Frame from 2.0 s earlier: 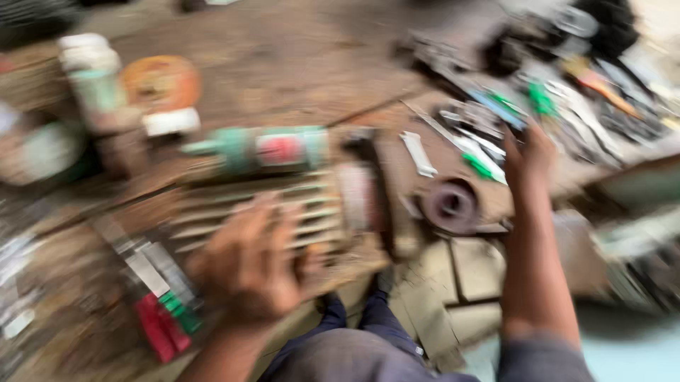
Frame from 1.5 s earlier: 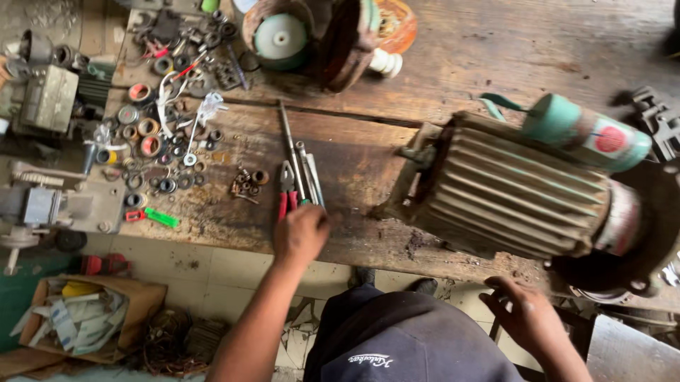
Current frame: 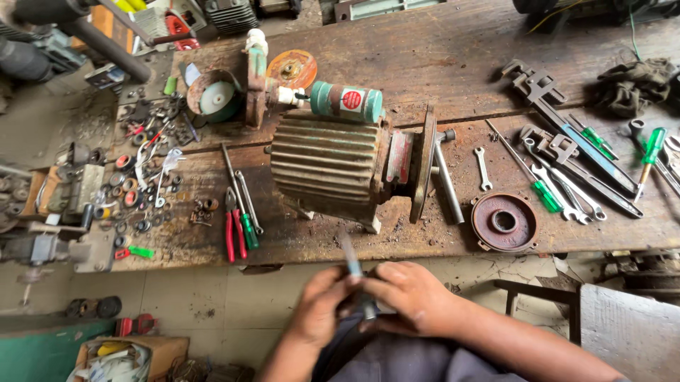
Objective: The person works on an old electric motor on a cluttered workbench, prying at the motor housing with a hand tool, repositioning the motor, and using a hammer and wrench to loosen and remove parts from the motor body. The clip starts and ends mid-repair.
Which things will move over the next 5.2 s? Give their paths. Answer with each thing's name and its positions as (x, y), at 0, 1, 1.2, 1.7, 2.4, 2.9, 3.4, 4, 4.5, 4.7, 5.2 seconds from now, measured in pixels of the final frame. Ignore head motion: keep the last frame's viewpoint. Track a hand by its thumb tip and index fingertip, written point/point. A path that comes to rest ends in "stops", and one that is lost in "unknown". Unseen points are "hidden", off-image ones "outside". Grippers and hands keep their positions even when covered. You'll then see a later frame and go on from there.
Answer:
blue-grey steel chisel: (357, 276) (397, 169) (410, 194) (412, 187) (405, 174) (404, 183) (409, 222) (396, 257) (390, 245) (390, 248) (399, 252)
left hand: (351, 280)/(356, 285) (367, 223)/(376, 142) (368, 225)/(377, 146) (368, 223)/(377, 147) (375, 215)/(376, 145) (372, 217)/(376, 146) (371, 219)/(374, 144) (366, 223)/(370, 144) (366, 221)/(370, 143) stops
right hand: (372, 325)/(363, 279) (434, 210)/(464, 212) (418, 219)/(430, 217) (415, 217)/(424, 214) (404, 203)/(418, 196) (404, 208)/(416, 201) (402, 245)/(422, 237) (384, 261)/(400, 251) (384, 254)/(402, 248) (385, 256)/(403, 251) (393, 256)/(410, 249)

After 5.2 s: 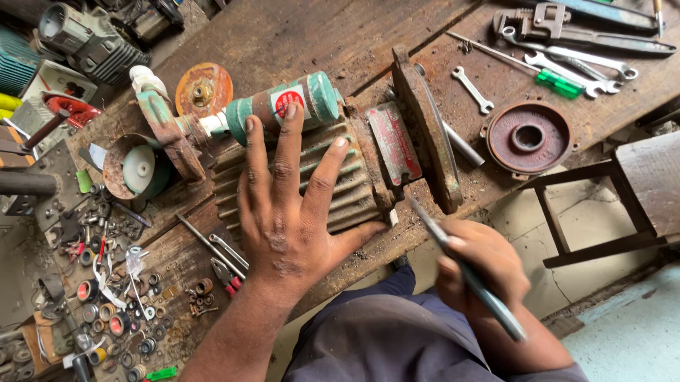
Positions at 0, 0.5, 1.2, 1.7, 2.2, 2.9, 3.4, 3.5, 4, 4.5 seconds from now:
finned electric motor with green capacitor: (319, 172) (319, 171) (322, 177) (327, 194) (325, 186) (321, 174) (331, 168) stops
blue-grey steel chisel: (465, 267) (478, 284) (550, 191) (482, 170) (439, 156) (506, 288) (452, 281) (422, 264) (419, 258) (412, 246)
left hand: (386, 226)/(340, 140) (387, 230)/(339, 142) (394, 231)/(348, 154) (374, 216)/(363, 178) (381, 208)/(361, 170) (392, 226)/(332, 160) (380, 218)/(312, 153) stops
right hand: (446, 259)/(463, 240) (448, 267)/(464, 246) (532, 213)/(528, 187) (435, 208)/(442, 160) (424, 197)/(423, 162) (483, 293)/(499, 272) (434, 288)/(453, 263) (408, 269)/(427, 246) (403, 258)/(423, 242) (407, 257)/(420, 237)

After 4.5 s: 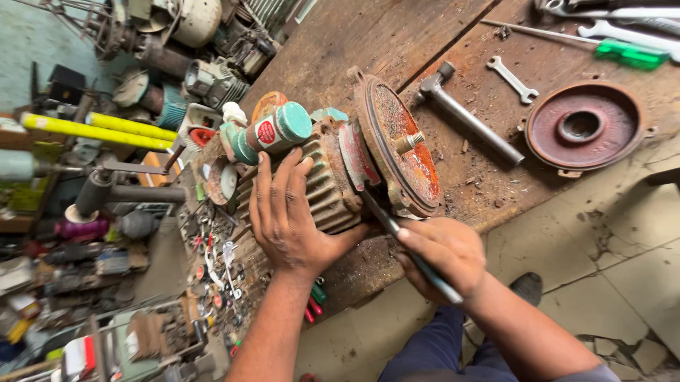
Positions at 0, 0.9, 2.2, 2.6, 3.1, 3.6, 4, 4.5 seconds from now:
blue-grey steel chisel: (409, 246) (416, 255) (409, 302) (406, 281) (421, 286) (457, 301) (406, 270) (393, 304)
left hand: (377, 220)/(303, 163) (381, 239)/(336, 153) (368, 242)/(321, 158) (366, 248)/(324, 163) (366, 243)/(322, 161) (370, 242)/(323, 163) (369, 239)/(327, 159) (336, 206)/(329, 156)
right hand: (409, 258)/(412, 237) (407, 251)/(418, 240) (397, 279)/(408, 269) (395, 270)/(394, 251) (408, 258)/(411, 251) (447, 258)/(455, 244) (390, 245)/(396, 238) (382, 246)/(378, 238)

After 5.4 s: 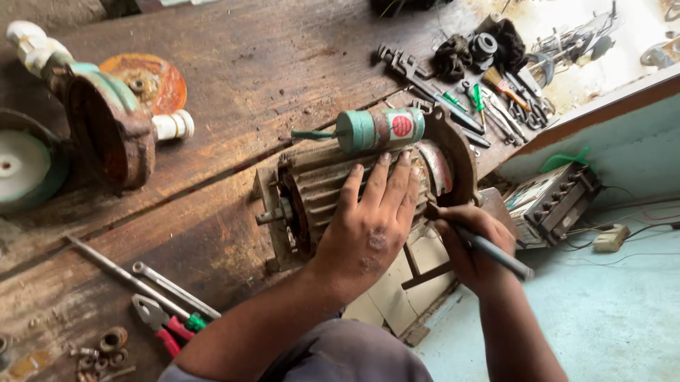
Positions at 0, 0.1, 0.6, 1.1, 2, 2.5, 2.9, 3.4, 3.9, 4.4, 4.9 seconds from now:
blue-grey steel chisel: (478, 242) (502, 261) (475, 246) (500, 244) (470, 232) (502, 208) (506, 193) (469, 175) (492, 163) (464, 179) (503, 226)
left hand: (399, 213)/(410, 169) (401, 212)/(410, 169) (398, 207)/(410, 167) (392, 230)/(399, 162) (405, 231)/(398, 163) (418, 227)/(409, 165) stops
right hand: (450, 228)/(455, 219) (450, 225)/(455, 217) (449, 228)/(453, 219) (458, 231)/(464, 219) (457, 230)/(462, 215) (466, 203)/(476, 193) (471, 191)/(478, 177) (459, 183)/(458, 171) (465, 170)/(460, 163) (452, 192)/(450, 184) (467, 212)/(474, 200)

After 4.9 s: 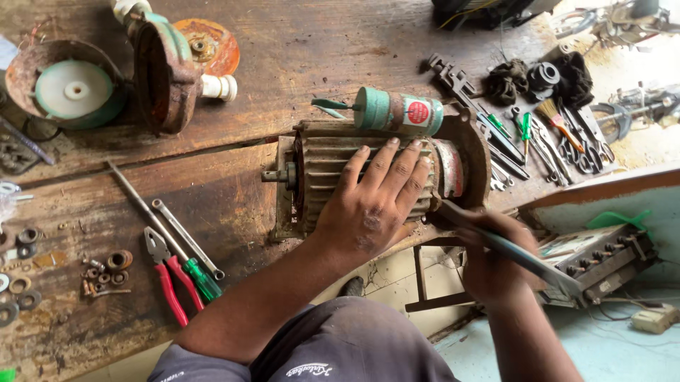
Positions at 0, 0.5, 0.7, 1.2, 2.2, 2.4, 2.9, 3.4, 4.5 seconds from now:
blue-grey steel chisel: (508, 247) (486, 244) (483, 250) (479, 272) (504, 256) (504, 255) (500, 238) (499, 252) (477, 234)
left hand: (417, 227)/(423, 159) (419, 227)/(423, 158) (417, 226)/(422, 157) (419, 222)/(421, 155) (398, 228)/(403, 155) (399, 224)/(401, 158) (405, 227)/(402, 160) (403, 229)/(399, 163) (407, 225)/(401, 161)
right hand: (473, 225)/(483, 214) (457, 229)/(462, 217) (454, 233)/(461, 222) (448, 237)/(453, 226) (484, 253)/(485, 240) (488, 251)/(485, 233) (492, 238)/(500, 228) (483, 246)/(487, 238) (473, 240)/(479, 227)

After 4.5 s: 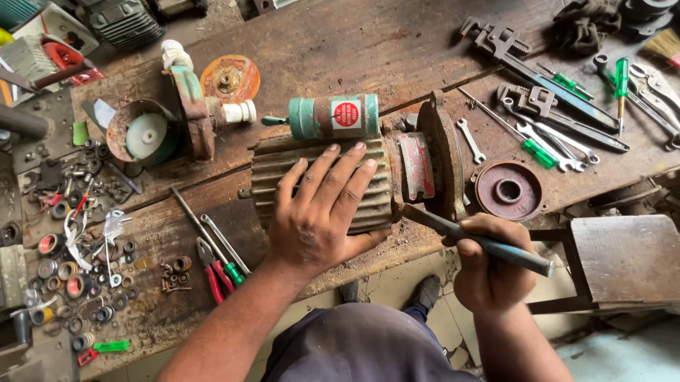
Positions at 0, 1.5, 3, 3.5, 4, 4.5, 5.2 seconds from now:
blue-grey steel chisel: (476, 239) (532, 132) stops
left hand: (394, 230)/(367, 161) (365, 296)/(348, 290) (369, 265)/(344, 243) (408, 221)/(379, 216) (378, 217)/(364, 209) (384, 202)/(368, 199) (378, 221)/(351, 227)
right hand: (474, 245)/(487, 228) (474, 144)/(474, 145) (546, 137)/(539, 123) (408, 233)/(378, 237) (397, 220)/(366, 231) (386, 186)/(350, 201) (389, 253)/(368, 258)

